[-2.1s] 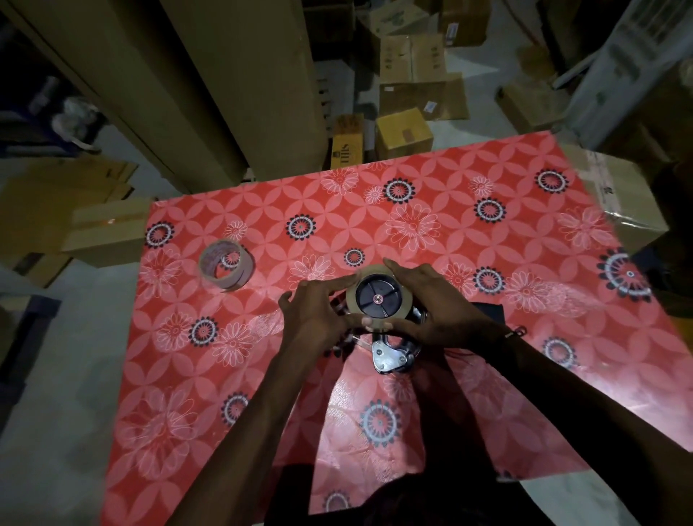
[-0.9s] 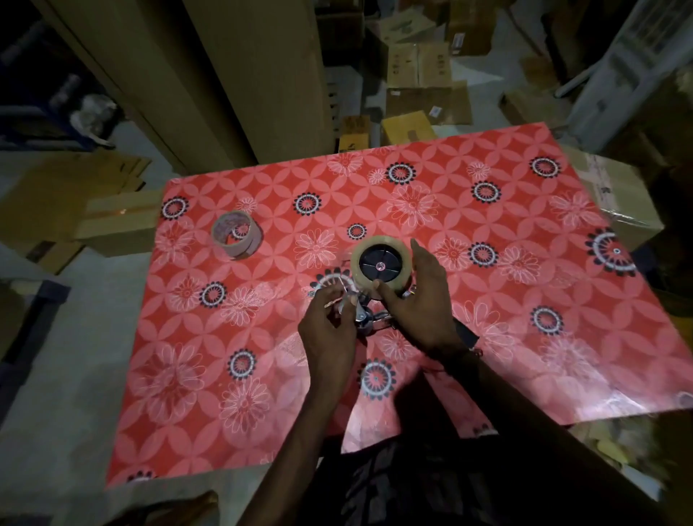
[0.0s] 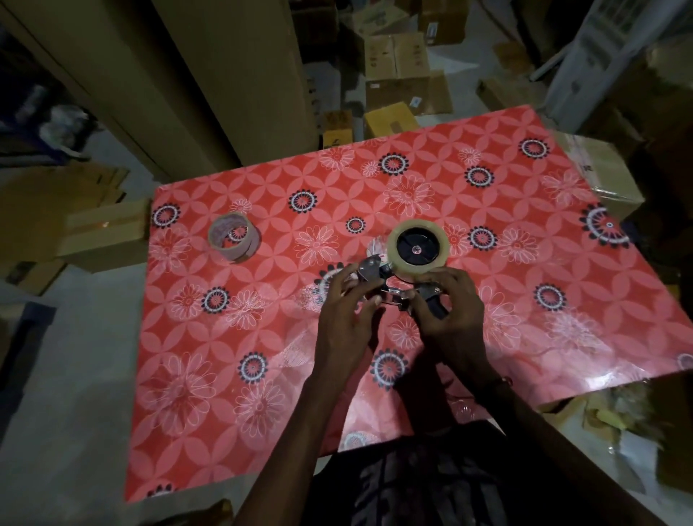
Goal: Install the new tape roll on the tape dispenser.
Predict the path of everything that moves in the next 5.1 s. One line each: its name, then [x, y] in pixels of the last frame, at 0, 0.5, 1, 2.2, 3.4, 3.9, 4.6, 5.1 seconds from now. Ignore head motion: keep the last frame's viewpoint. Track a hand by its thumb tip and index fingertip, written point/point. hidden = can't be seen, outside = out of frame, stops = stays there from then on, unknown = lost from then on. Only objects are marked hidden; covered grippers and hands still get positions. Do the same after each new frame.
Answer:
black and metal tape dispenser: [398, 291] [399, 290] [402, 289] [396, 276] [400, 274] [397, 278] [390, 279] [388, 282]
full roll of clear yellowish tape: [418, 249] [418, 249] [421, 248] [426, 239] [429, 240] [424, 239] [404, 235] [391, 236]
left hand: [373, 295]/[382, 280] [366, 302]/[384, 289] [369, 291]/[369, 271] [379, 259]/[376, 231] [388, 258]/[385, 255] [392, 263]/[385, 263] [373, 285]/[371, 286] [358, 297]/[357, 300]
right hand: [414, 295]/[422, 283] [412, 304]/[419, 286] [417, 271]/[430, 245] [422, 268]/[424, 212] [418, 266]/[422, 213] [400, 303]/[415, 278] [403, 297]/[412, 271] [414, 296]/[420, 271]

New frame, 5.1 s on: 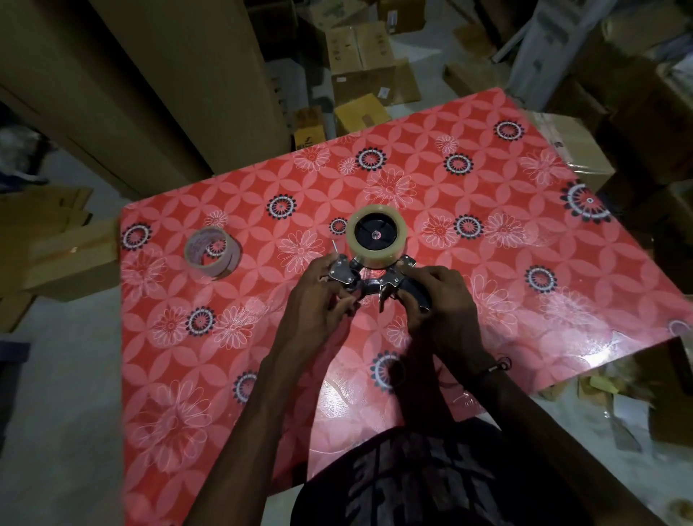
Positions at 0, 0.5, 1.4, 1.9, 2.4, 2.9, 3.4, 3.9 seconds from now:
full roll of clear yellowish tape: [377, 234] [363, 241] [356, 245] [358, 247] [356, 248] [356, 251] [357, 250] [360, 242]
left hand: [351, 301]/[350, 304] [337, 307]/[339, 308] [340, 315]/[343, 318] [342, 316]/[341, 318] [338, 308]/[338, 299] [332, 312]/[339, 311] [385, 319]/[372, 281] [380, 301]/[356, 285]
right hand: [407, 294]/[411, 267] [411, 287]/[406, 264] [410, 302]/[399, 255] [385, 307]/[403, 232] [384, 301]/[412, 233] [388, 299]/[409, 236] [398, 271]/[413, 258] [392, 277]/[410, 249]

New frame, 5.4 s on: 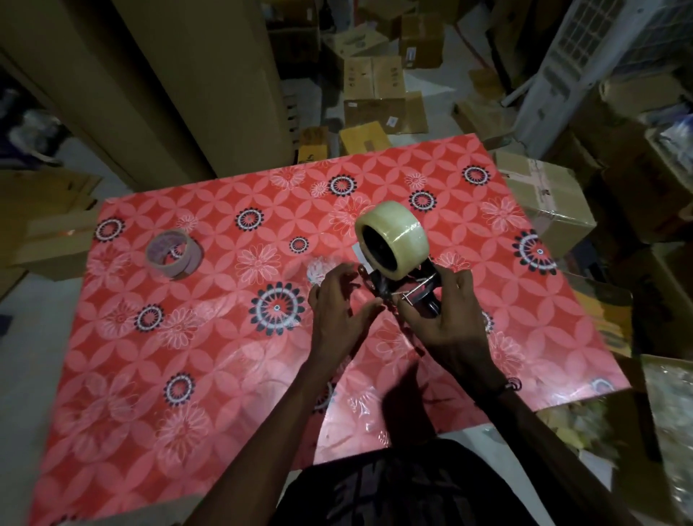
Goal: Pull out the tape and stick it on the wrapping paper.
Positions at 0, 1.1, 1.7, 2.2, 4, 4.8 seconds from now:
black and metal tape dispenser: [407, 286] [438, 365] [437, 368] [440, 376] [493, 488] [516, 511]
full roll of clear yellowish tape: [391, 239] [433, 318] [433, 317] [435, 324] [496, 432] [519, 452]
left hand: [384, 298]/[354, 268] [359, 343]/[356, 321] [370, 380]/[375, 344] [373, 382]/[377, 346] stops
right hand: [398, 301]/[423, 268] [431, 393]/[467, 354] [425, 387]/[471, 366] [427, 394]/[468, 377] [478, 511]/[522, 498] outside

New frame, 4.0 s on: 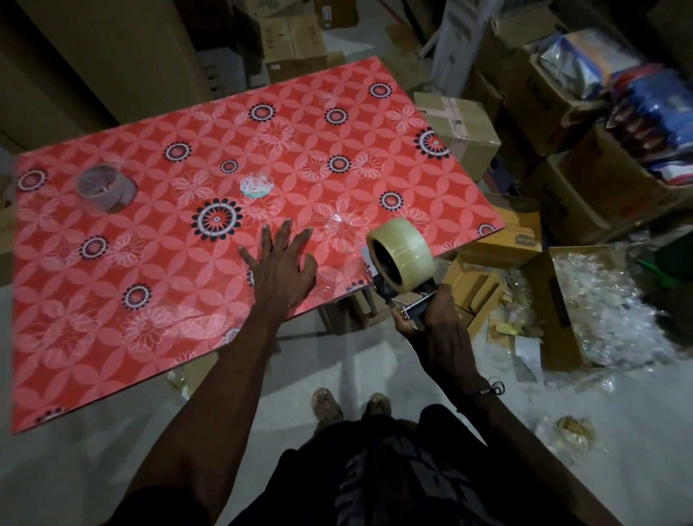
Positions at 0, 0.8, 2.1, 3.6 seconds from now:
black and metal tape dispenser: [403, 295] [422, 308] [451, 282] [310, 142]
full roll of clear yellowish tape: [400, 255] [419, 267] [450, 227] [281, 143]
left hand: [310, 255]/[308, 231] [312, 255]/[308, 230] [300, 245]/[298, 232] [203, 207]/[199, 191]
right hand: [394, 312]/[424, 296] [412, 329]/[440, 313] [442, 304]/[462, 270] [302, 183]/[317, 146]

